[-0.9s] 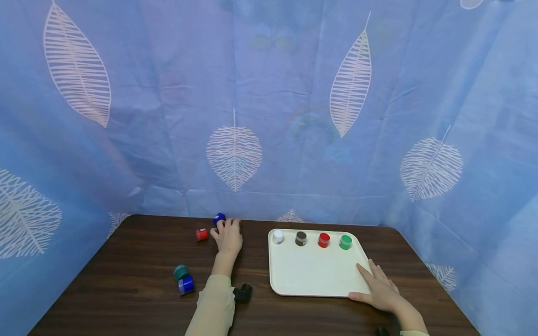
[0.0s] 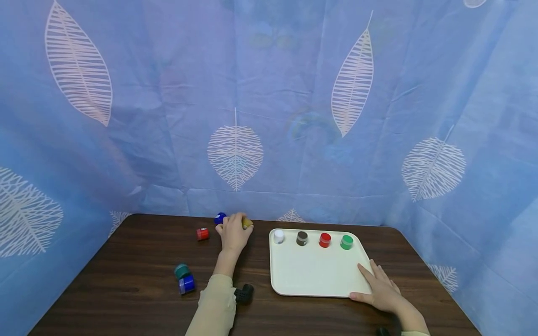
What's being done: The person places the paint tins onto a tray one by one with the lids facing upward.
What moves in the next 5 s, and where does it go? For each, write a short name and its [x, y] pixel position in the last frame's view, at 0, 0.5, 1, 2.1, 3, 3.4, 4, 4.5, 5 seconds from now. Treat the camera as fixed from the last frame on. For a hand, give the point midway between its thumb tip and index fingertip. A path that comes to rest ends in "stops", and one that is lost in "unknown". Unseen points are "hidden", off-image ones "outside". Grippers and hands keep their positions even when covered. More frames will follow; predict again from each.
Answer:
yellow paint tin: [246, 223] [262, 224] [282, 227] [323, 244] [344, 253] [353, 252] [355, 258] stops
left hand: [256, 221] [272, 221] [292, 225] [332, 242] [351, 254] [360, 253] [365, 257] [354, 248] [334, 246]

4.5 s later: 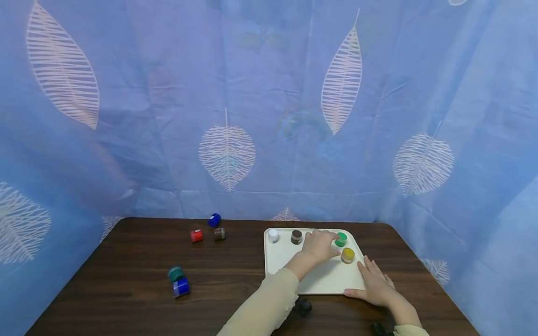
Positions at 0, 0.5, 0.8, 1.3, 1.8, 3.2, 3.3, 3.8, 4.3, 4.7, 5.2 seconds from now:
brown paint tin: [219, 233] [219, 233] [219, 233] [219, 233] hidden [246, 228] [252, 228] [285, 233] [303, 241] [321, 247] [326, 252]
left hand: [347, 245] [327, 243] [312, 236] [273, 223] [245, 224] [255, 228] [261, 227] [292, 231] [312, 240] [329, 247] [333, 253]

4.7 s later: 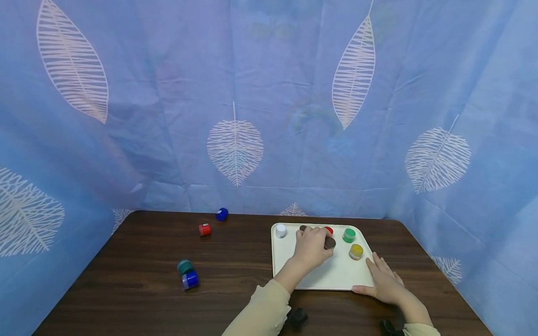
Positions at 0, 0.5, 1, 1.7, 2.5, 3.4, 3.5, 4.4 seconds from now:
blue paint tin: [222, 214] [222, 214] [222, 214] [222, 214] [222, 214] hidden hidden [236, 208]
left hand: [337, 244] [341, 249] [341, 249] [321, 238] [263, 211] [232, 207] [231, 208] [244, 207]

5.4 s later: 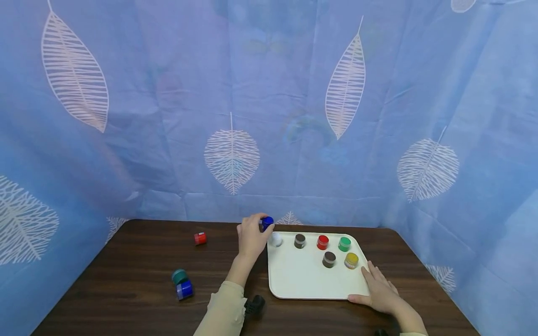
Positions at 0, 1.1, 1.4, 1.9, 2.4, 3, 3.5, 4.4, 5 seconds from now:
blue paint tin: [266, 223] [300, 252] [303, 258] stops
left hand: [277, 220] [311, 251] [312, 256] [307, 257] [308, 254] [294, 237] [263, 219] [209, 220] [204, 241]

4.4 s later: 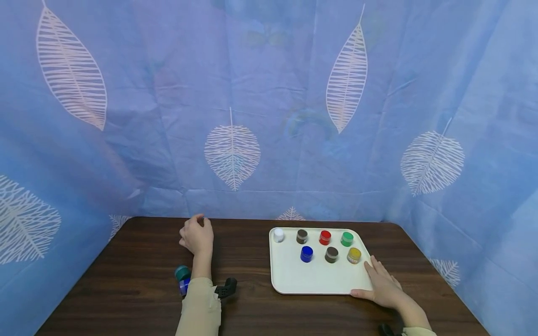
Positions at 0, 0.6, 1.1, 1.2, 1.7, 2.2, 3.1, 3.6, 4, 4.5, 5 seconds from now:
red paint tin: [203, 234] [203, 233] [205, 234] [206, 234] [214, 224] [235, 216] [276, 236] [281, 252] stops
left hand: [211, 217] [206, 237] [205, 239] [207, 239] [221, 225] [243, 217] [284, 238] [289, 254] [288, 255] [290, 239] [270, 247]

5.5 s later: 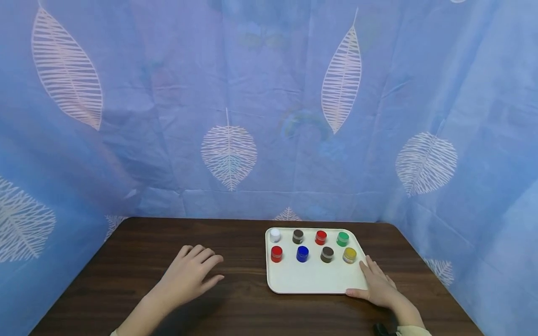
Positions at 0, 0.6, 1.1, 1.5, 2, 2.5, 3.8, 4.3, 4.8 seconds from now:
blue paint tin: [182, 285] [182, 285] [182, 285] [184, 286] [192, 282] [209, 279] [261, 272] [283, 269] [303, 264]
left hand: [229, 271] [193, 286] [185, 291] [186, 290] [195, 284] [213, 277] [267, 272] [287, 268] [310, 263]

